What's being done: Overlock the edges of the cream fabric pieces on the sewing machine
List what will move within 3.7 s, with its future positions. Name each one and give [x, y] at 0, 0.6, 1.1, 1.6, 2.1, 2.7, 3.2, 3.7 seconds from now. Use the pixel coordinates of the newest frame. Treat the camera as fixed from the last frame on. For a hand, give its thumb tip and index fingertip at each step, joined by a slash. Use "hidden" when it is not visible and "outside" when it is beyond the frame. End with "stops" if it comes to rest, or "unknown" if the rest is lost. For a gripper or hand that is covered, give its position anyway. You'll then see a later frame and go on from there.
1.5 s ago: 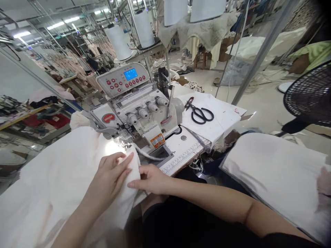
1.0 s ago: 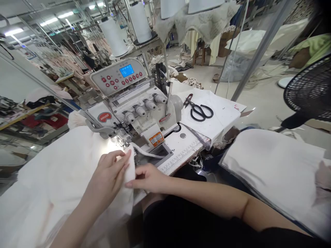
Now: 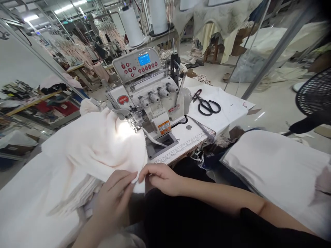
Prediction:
cream fabric piece: [106, 148] [107, 149] [106, 147] [108, 149] [111, 140] [98, 135] [83, 138] [75, 143]
left hand: [130, 182]/[137, 176] [137, 190]/[143, 184] [136, 189]/[143, 188] [121, 170]/[125, 163] [121, 168]/[130, 160] [115, 155]/[134, 141] [118, 139]/[128, 134] [113, 121]/[120, 120]
right hand: [151, 180]/[142, 185] [148, 187]/[145, 189] [147, 187]/[140, 184] [150, 182]/[147, 184] [157, 177]/[152, 181] [149, 151]/[148, 152] [144, 134]/[142, 135] [158, 146]/[157, 146]

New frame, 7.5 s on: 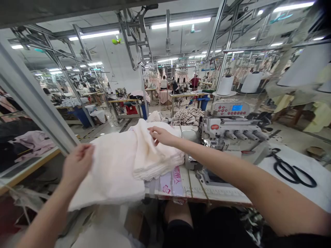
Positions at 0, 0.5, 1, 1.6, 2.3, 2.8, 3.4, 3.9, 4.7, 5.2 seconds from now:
cream fabric piece: [119, 158] [129, 152] [128, 155] [124, 155] [115, 161] [93, 180] [168, 181] [182, 186] [199, 190] [206, 185]
left hand: [97, 147]/[96, 147] [142, 159]/[137, 156] [139, 164]/[138, 162] [139, 159]/[139, 153] [97, 122]/[98, 119] [59, 58]/[67, 61] [122, 124]/[114, 127] [126, 136]/[122, 135] [213, 154]/[209, 156] [217, 154]/[211, 153]
right hand: [150, 133]/[149, 136] [148, 159]/[149, 155] [149, 169]/[146, 171] [137, 155]/[141, 155] [127, 150]/[131, 150] [118, 166]/[130, 165] [187, 153]/[193, 154] [201, 142]/[212, 147] [223, 210]/[228, 213] [217, 155]/[217, 156]

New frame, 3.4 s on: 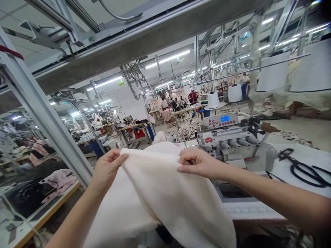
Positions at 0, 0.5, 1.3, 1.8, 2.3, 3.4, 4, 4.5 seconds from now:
cream fabric piece: [165, 196] [175, 199] [207, 208] [213, 201] [209, 197] [201, 195] [199, 190] [193, 180]
left hand: [127, 155]/[122, 158] [131, 164]/[129, 163] [213, 168]/[211, 170] [217, 167]/[213, 166] [211, 162]/[208, 160] [192, 180]/[185, 170] [191, 170]/[185, 173] [186, 152]/[178, 153]
right hand: [178, 170]/[184, 170] [180, 160]/[190, 162] [238, 229]/[244, 232] [218, 168]/[219, 169] [218, 164]/[219, 166] [231, 209]/[242, 211] [231, 215]/[229, 213] [230, 210]/[235, 216]

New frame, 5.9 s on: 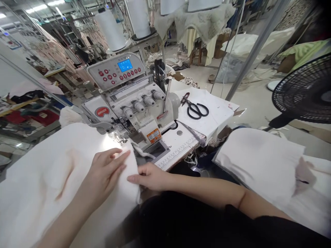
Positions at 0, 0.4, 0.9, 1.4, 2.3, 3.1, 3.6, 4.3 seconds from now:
cream fabric piece: [93, 183] [92, 180] [93, 178] [94, 177] [88, 168] [92, 169] [77, 179] [73, 180]
left hand: [122, 166]/[129, 153] [121, 163]/[130, 149] [122, 164]/[129, 150] [126, 161]/[130, 146] [127, 158]/[132, 146] [124, 210]/[129, 199] [115, 224]/[125, 220] [117, 211]/[118, 208]
right hand: [127, 182]/[135, 187] [123, 187]/[129, 183] [125, 181]/[131, 176] [124, 178]/[136, 180] [127, 172]/[133, 170] [138, 206]/[134, 209] [131, 226]/[125, 230] [127, 224]/[122, 224]

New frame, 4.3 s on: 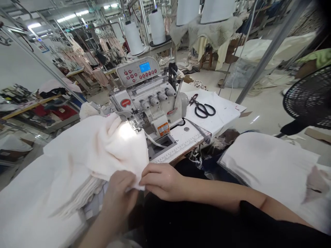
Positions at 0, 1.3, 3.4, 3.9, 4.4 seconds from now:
cream fabric piece: [106, 148] [91, 137] hidden outside hidden
cream fabric piece: hidden hidden [4, 241] [4, 241] [42, 213]
left hand: [134, 178]/[136, 174] [117, 139]/[127, 133] unknown
right hand: [144, 184]/[140, 185] [147, 136]/[143, 138] unknown

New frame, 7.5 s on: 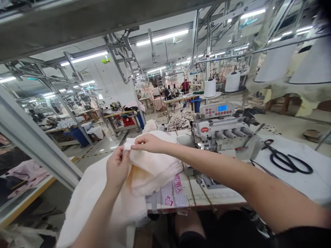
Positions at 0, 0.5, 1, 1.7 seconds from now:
cream fabric piece: [127, 179] [57, 189] [124, 209] [176, 211]
right hand: [132, 151]/[137, 151] [106, 218]/[114, 211] [178, 215]/[156, 200] [219, 177]/[214, 169]

